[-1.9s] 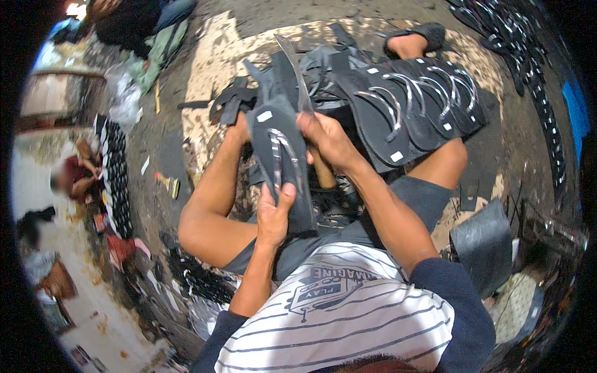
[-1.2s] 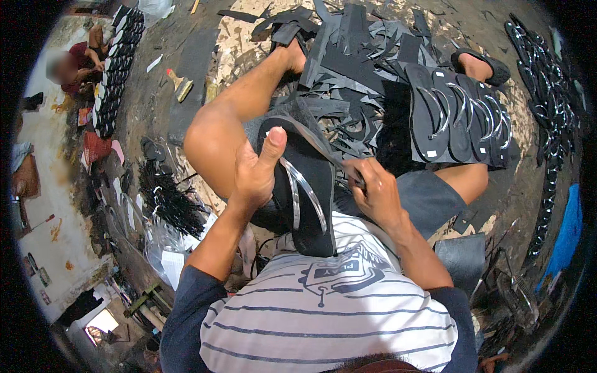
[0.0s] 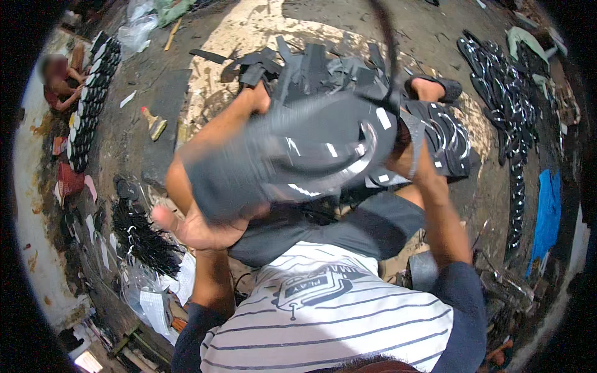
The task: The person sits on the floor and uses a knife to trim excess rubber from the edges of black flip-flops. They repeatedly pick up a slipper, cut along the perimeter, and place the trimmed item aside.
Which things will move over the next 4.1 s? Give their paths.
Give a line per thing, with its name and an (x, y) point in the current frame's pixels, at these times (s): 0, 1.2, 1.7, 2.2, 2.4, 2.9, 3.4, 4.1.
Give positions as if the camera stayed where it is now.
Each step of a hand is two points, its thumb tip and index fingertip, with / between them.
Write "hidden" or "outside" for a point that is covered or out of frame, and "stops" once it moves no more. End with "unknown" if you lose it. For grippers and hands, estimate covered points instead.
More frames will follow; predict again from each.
long knife with wooden handle: (392, 65) (209, 129) (290, 98) (285, 175) (253, 178) (305, 105) (312, 153) (318, 124)
black flip-flop with silver straps: (294, 154) (241, 173) (275, 185) (262, 221) (259, 219) (281, 212) (245, 138) (275, 139)
left hand: (180, 212)/(249, 155) (256, 191)/(266, 179) (257, 162)/(268, 149) (261, 181)/(266, 169) (264, 190)/(267, 179) (252, 167)/(271, 152) (253, 129)/(273, 122) (283, 146)/(297, 146)
right hand: (362, 144)/(359, 117) (243, 138)/(240, 126) (284, 157)/(290, 138) (317, 190)/(306, 171) (304, 186)/(294, 167) (303, 147)/(305, 142) (324, 187)/(329, 168) (320, 149)/(321, 160)

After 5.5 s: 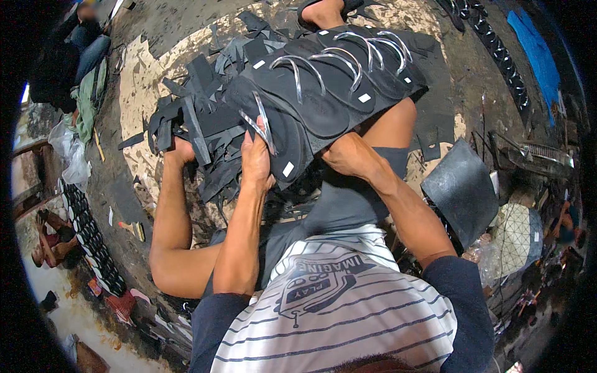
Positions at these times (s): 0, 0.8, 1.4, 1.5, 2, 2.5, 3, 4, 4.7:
long knife with wooden handle: hidden (207, 116) (228, 211) (214, 222) (189, 260) (207, 252) (212, 186) (153, 195) (143, 150)
black flip-flop with silver straps: (266, 131) (230, 205) (220, 274) (217, 275) (221, 278) (248, 272) (132, 231) (166, 227) (188, 226)
left hand: (259, 119)/(269, 116) (202, 205)/(220, 192) (191, 246)/(197, 225) (196, 252)/(199, 229) (213, 265)/(221, 243) (250, 257)/(254, 236) (154, 264)/(155, 207) (179, 232)/(186, 209) (185, 246)/(190, 223)
right hand: (320, 157)/(326, 154) (211, 157)/(217, 154) (269, 207)/(245, 200) (262, 211)/(237, 203) (231, 238)/(206, 228) (250, 221)/(228, 216) (247, 196)/(210, 178) (187, 196)/(174, 187) (167, 204)/(174, 183)

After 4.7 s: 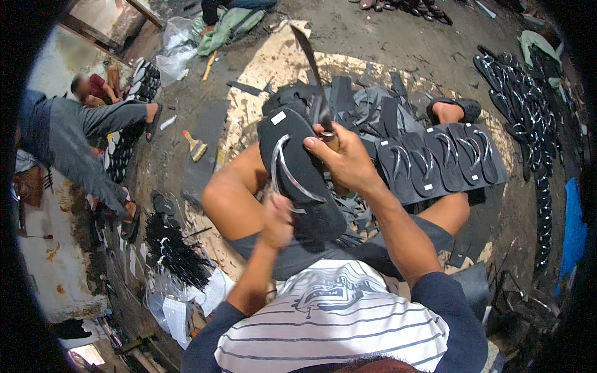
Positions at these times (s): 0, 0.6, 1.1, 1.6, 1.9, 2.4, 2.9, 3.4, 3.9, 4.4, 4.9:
long knife with wooden handle: (322, 98) (309, 193) (287, 112) (365, 144) (352, 187) (321, 186) (501, 159) (429, 177) (390, 207) (377, 186) (360, 159)
black flip-flop with silver straps: (298, 173) (295, 226) (292, 226) (292, 152) (299, 167) (287, 198) hidden hidden hidden hidden hidden
black flip-flop with silver straps: (396, 170) (396, 170) (396, 170) (396, 170) (396, 170) (396, 170) (395, 164) (363, 150) (353, 173) (349, 167) (322, 169)
rubber sheet of black flip-flops: (441, 161) (441, 161) (441, 161) (441, 161) (441, 161) (441, 161) (436, 155) (422, 154) (406, 150) (404, 144) (404, 144)
left hand: (275, 185)/(287, 174) (279, 184)/(280, 178) (295, 192)/(291, 180) (303, 159)/(314, 147) (305, 174)/(317, 168) (298, 211)/(302, 201) (391, 177)/(380, 178) (374, 161)/(374, 164) (356, 169)/(363, 176) (352, 166)/(360, 176) (322, 172)/(336, 184)
right hand: (305, 144)/(313, 138) (335, 213)/(327, 198) (301, 169)/(303, 161) (351, 187)/(358, 178) (367, 216)/(370, 203) (321, 188)/(322, 174) (490, 150)/(480, 143) (414, 197)/(419, 189) (389, 223)/(398, 221) (363, 177)/(367, 163) (350, 143)/(354, 151)

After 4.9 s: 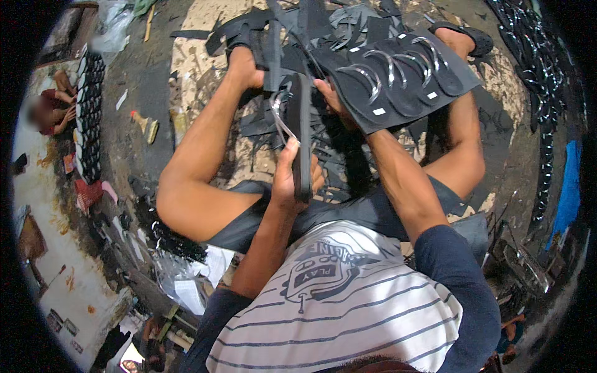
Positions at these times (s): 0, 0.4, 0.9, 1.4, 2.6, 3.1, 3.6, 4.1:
long knife with wooden handle: (346, 113) (318, 84) (327, 170) (306, 181) (399, 13) (323, 149) (243, 147) (229, 36)
black flip-flop with silver straps: (294, 131) (287, 157) (212, 243) (218, 262) (252, 140) (250, 190) (233, 197) (229, 191)
left hand: (296, 127)/(316, 142) (302, 152)/(299, 129) (187, 135)/(216, 113) (228, 180)/(243, 165) (176, 240)/(221, 146) (246, 154)/(270, 140) (254, 179)/(270, 160) (275, 189)/(280, 169)
right hand: (330, 80)/(336, 88) (312, 140)/(318, 127) (323, 199)/(326, 168) (344, 205)/(331, 188) (367, 125)/(365, 92) (355, 189)/(354, 169) (290, 163)/(283, 147) (226, 79)/(233, 72)

